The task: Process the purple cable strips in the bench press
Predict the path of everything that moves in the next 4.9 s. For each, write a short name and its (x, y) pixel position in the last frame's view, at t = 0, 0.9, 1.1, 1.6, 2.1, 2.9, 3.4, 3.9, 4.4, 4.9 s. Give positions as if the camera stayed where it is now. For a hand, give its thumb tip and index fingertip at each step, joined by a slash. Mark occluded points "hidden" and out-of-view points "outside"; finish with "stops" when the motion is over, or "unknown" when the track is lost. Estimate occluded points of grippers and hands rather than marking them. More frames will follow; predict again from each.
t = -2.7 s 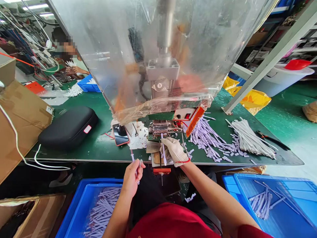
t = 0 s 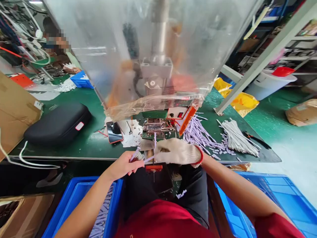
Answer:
bunch of purple cable strips: (134, 157) (147, 140) (142, 154) (118, 154) (120, 154) (119, 151) (148, 141) (132, 151) (122, 155) (123, 157)
purple cable strip: (155, 143) (157, 147) (147, 145) (124, 165) (126, 165) (127, 154) hidden hidden hidden hidden
purple cable strip: hidden hidden (198, 141) (157, 147) (155, 148) (156, 148) (156, 147) (141, 157) (132, 161) (132, 162)
purple cable strip: hidden hidden hidden hidden hidden hidden hidden (196, 157) (156, 148) (157, 146)
left hand: (144, 163)/(140, 168) (157, 142)/(154, 145) (151, 141)/(148, 148) (129, 153)/(127, 162) (131, 153)/(131, 162) (131, 159)/(130, 162) (159, 143)/(155, 147) (142, 154)/(141, 160) (134, 156)/(134, 163) (134, 157)/(135, 163)
right hand: (158, 156)/(160, 155) (188, 125)/(189, 128) (194, 130)/(191, 133) (155, 142)/(156, 147) (153, 141)/(154, 146) (192, 154)/(189, 160) (201, 148)/(200, 150) (193, 148)/(196, 155) (155, 145)/(157, 150) (157, 143)/(159, 149)

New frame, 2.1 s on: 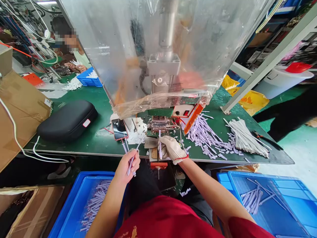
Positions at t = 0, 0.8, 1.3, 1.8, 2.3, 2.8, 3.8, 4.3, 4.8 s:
bunch of purple cable strips: (126, 149) (125, 147) (153, 138) (137, 147) (127, 151) (128, 153) (133, 167) (151, 141) (145, 138)
purple cable strip: (132, 161) (133, 150) hidden hidden hidden hidden hidden hidden hidden
purple cable strip: (160, 145) (161, 145) (161, 144) (146, 153) (137, 157) (138, 158) (145, 172) hidden hidden
purple cable strip: hidden hidden hidden (202, 155) (161, 145) (162, 143) (163, 145) (163, 145) (151, 148)
left hand: (137, 150)/(136, 158) (137, 155)/(136, 158) (164, 140)/(160, 144) (147, 150)/(146, 156) (139, 153)/(139, 159) (139, 153)/(140, 159) (141, 173)/(137, 176) (161, 143)/(158, 143) (155, 141)/(152, 149)
right hand: (158, 138)/(159, 143) (198, 152)/(195, 158) (207, 146)/(206, 149) (199, 146)/(201, 153) (160, 142)/(162, 147) (162, 141)/(164, 146) (190, 170)/(194, 177) (196, 123)/(200, 128) (200, 127)/(203, 130)

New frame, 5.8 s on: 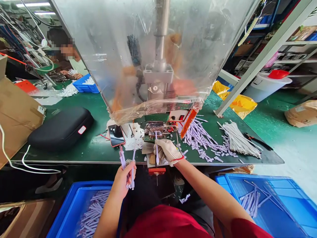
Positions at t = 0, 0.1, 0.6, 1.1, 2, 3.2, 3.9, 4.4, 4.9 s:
bunch of purple cable strips: (123, 162) (124, 161) (131, 157) (130, 157) (129, 152) (133, 159) (134, 155) (147, 144) (129, 153)
purple cable strip: (133, 169) (133, 169) (145, 159) hidden hidden hidden hidden hidden hidden
purple cable strip: (157, 148) (157, 148) (156, 150) (156, 150) (137, 157) (146, 160) hidden hidden hidden
purple cable strip: hidden hidden hidden hidden (180, 160) (160, 146) (160, 146) (157, 148) (137, 157)
left hand: (134, 161)/(134, 169) (134, 161)/(134, 169) (143, 161)/(141, 167) (140, 152)/(139, 151) (138, 151)/(135, 159) (144, 163)/(141, 167) (143, 151)/(140, 155) (157, 144)/(155, 150) (139, 154)/(139, 161)
right hand: (155, 140)/(156, 148) (155, 140)/(155, 148) (158, 145)/(158, 147) (199, 135)/(201, 141) (176, 148)/(177, 156) (155, 149)/(158, 152) (211, 138)/(209, 137) (208, 136)/(207, 138) unknown

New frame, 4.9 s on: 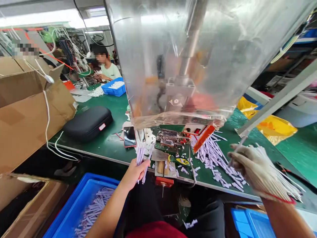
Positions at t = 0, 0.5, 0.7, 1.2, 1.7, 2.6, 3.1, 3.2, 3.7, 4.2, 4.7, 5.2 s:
bunch of purple cable strips: (140, 157) (135, 165) (133, 164) (137, 165) (149, 170) (158, 154) (144, 152) (143, 153) (137, 160) (139, 161) (140, 167) (158, 154)
purple cable strip: (148, 162) (144, 170) (141, 169) (146, 170) (162, 170) hidden hidden hidden hidden hidden hidden hidden
purple cable strip: hidden (167, 163) (167, 159) (167, 159) (169, 154) (169, 160) (151, 156) (150, 158) (144, 167) (149, 164) (154, 168) hidden
purple cable strip: hidden hidden hidden hidden hidden hidden (228, 159) (212, 182) (167, 159) stops
left hand: (150, 159)/(148, 166) (145, 163)/(143, 171) (142, 164)/(141, 172) (147, 166)/(144, 176) (158, 175)/(152, 179) (168, 157)/(158, 167) (151, 153)/(147, 161) (150, 154)/(146, 162) (146, 160)/(144, 167) (149, 165)/(146, 170) (150, 171)/(146, 174) (167, 158)/(166, 159)

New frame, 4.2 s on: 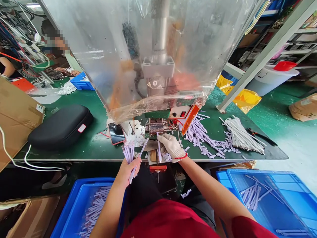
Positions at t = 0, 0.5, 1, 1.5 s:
bunch of purple cable strips: (129, 157) (131, 162) (149, 144) (153, 144)
purple cable strip: (139, 157) (145, 161) hidden hidden
left hand: (140, 158)/(138, 163) (141, 164)/(138, 167) (158, 146)/(157, 147) (163, 144)/(160, 147)
right hand: (158, 135)/(161, 142) (187, 128)/(188, 135) (206, 141)/(204, 142) (192, 130)/(191, 133)

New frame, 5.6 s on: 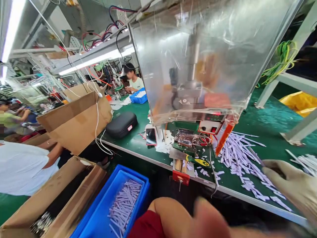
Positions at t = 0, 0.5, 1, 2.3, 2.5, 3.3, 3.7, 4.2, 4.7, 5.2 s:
purple cable strip: hidden (209, 181) (192, 162) (186, 158) (187, 158) (186, 157) (172, 159) (162, 164) (176, 160) (167, 156)
purple cable strip: hidden hidden hidden hidden hidden hidden (196, 163) (188, 156) stops

